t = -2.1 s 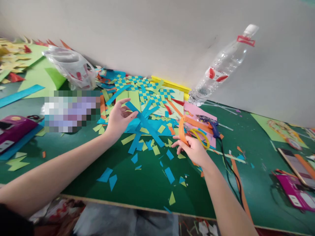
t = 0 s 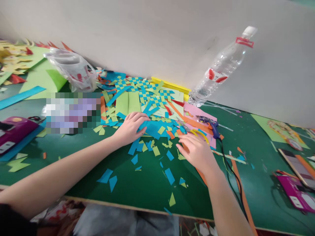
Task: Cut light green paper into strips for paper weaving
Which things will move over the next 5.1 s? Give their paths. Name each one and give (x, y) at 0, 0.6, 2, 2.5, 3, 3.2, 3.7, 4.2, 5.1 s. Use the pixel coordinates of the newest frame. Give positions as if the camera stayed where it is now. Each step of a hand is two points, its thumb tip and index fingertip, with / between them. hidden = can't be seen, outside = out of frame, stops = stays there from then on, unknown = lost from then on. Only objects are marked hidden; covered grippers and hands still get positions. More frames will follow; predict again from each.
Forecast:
bunch of blue paper strips: (143, 121) (143, 118) (138, 121) (139, 115) stops
light green paper strip: hidden hidden (154, 139) (154, 139) (157, 138) (158, 137) (158, 135) (156, 134) (148, 153)
left hand: (146, 126)/(150, 121) (145, 128)/(147, 121) (130, 113)/(135, 105) (149, 132)/(150, 125) (149, 134)/(152, 128) (149, 134)/(151, 130) (148, 130)/(150, 131) (147, 128)/(149, 129) (149, 135)/(153, 131)
right hand: (179, 144)/(179, 144) (180, 142)/(178, 146) (178, 142)/(176, 145) (178, 141)/(175, 142) (174, 145)/(171, 138) (174, 143)/(172, 135) (177, 141)/(174, 139) (175, 143)/(172, 137) (172, 150)/(167, 146)

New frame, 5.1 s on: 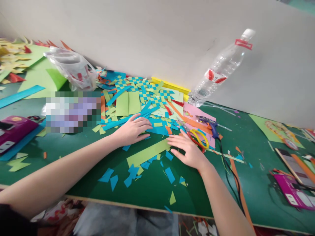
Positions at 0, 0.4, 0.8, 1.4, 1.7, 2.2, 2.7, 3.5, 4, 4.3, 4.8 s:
light green paper strip: (149, 153) (152, 150) (154, 141) (155, 142) (156, 139) (175, 128) (163, 125) (143, 123) (142, 123) (140, 122) (137, 118)
left hand: (150, 135)/(153, 130) (149, 158)/(158, 142) (151, 145)/(155, 137) (151, 135)/(153, 134) (147, 125)/(150, 128) (141, 115)/(144, 114) (153, 139)/(159, 133) (145, 116)/(149, 120) (146, 116)/(146, 123) (145, 117)/(144, 123) (149, 131)/(150, 119)
right hand: (172, 150)/(167, 146) (179, 140)/(174, 138) (177, 142)/(175, 139) (175, 144)/(173, 140) (178, 141)/(174, 143) (190, 133)/(188, 137) (166, 122)/(165, 129) (159, 136)/(162, 131) (156, 137)/(160, 135) (157, 136)/(159, 136) (157, 133)/(158, 134)

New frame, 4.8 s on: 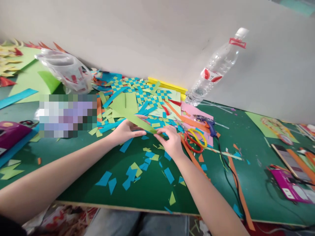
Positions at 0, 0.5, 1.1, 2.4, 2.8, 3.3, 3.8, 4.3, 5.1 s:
light green paper strip: (134, 119) (137, 121) (135, 93) (130, 101) stops
light green paper sheet: (158, 111) (158, 111) (158, 111) (164, 110) (164, 110) (165, 102) (163, 95) (159, 90) (152, 78)
left hand: (147, 133)/(147, 120) (147, 129)/(145, 123) (135, 102)/(136, 103) (156, 112)/(157, 117) (157, 107)/(157, 109) (154, 99)/(155, 99) (151, 90)/(151, 89) (146, 83)/(146, 83) (134, 76)/(138, 74)
right hand: (155, 134)/(156, 135) (153, 138)/(157, 134) (157, 138)/(157, 137) (162, 140)/(158, 141) stops

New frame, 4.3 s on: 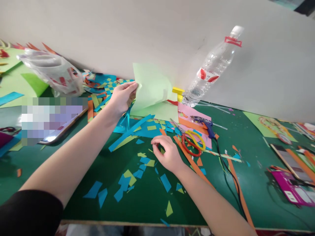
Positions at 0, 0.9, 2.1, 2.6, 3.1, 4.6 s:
light green paper sheet: (153, 91) (146, 78) (161, 99) (173, 116) (166, 113) (156, 113)
left hand: (139, 84)/(139, 83) (125, 77)/(130, 74) (158, 107)/(162, 105) (162, 154)/(160, 156) (153, 153)/(149, 159) (149, 141)/(150, 153)
right hand: (156, 145)/(152, 146) (155, 145)/(152, 146) (172, 142)/(167, 123) (165, 136)/(165, 126) (158, 142)/(160, 133) (161, 137)/(160, 133)

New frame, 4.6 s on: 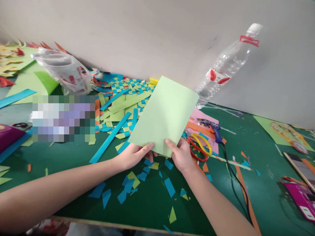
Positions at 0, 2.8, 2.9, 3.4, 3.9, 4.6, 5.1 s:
light green paper sheet: (164, 116) (160, 128) (166, 121) (150, 123) (154, 124) (173, 109) (173, 110)
left hand: (155, 143)/(155, 156) (156, 163)/(147, 175) (149, 143)/(138, 161) (126, 137)/(109, 144) (130, 140)/(132, 139) (127, 141)/(130, 141) (110, 123)/(113, 123)
right hand: (166, 140)/(166, 135) (194, 131)/(186, 142) (194, 129)/(189, 144) (173, 133)/(172, 138) (173, 134)/(172, 135) (189, 130)/(187, 134) (189, 130)/(187, 133)

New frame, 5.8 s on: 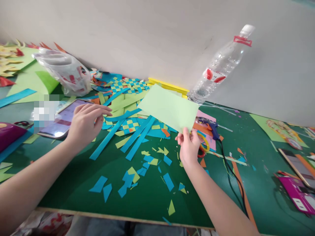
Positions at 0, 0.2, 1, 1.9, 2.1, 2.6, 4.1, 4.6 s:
light green paper sheet: (169, 108) (168, 108) (166, 108) (141, 133) (139, 134) (138, 144) (141, 155) (141, 154)
left hand: (103, 114)/(111, 117) (101, 112)/(108, 110) (115, 124)/(119, 116) (140, 157)/(153, 147) (140, 162)/(152, 152) (144, 134)/(146, 124) (141, 131)/(142, 132) (139, 129)/(140, 131)
right hand: (185, 127)/(184, 129) (185, 127)/(183, 129) (185, 127)/(183, 130) (192, 138)/(196, 135) (191, 141)/(196, 137) (175, 143)/(174, 140) (172, 146)/(170, 148) (171, 147)/(170, 147)

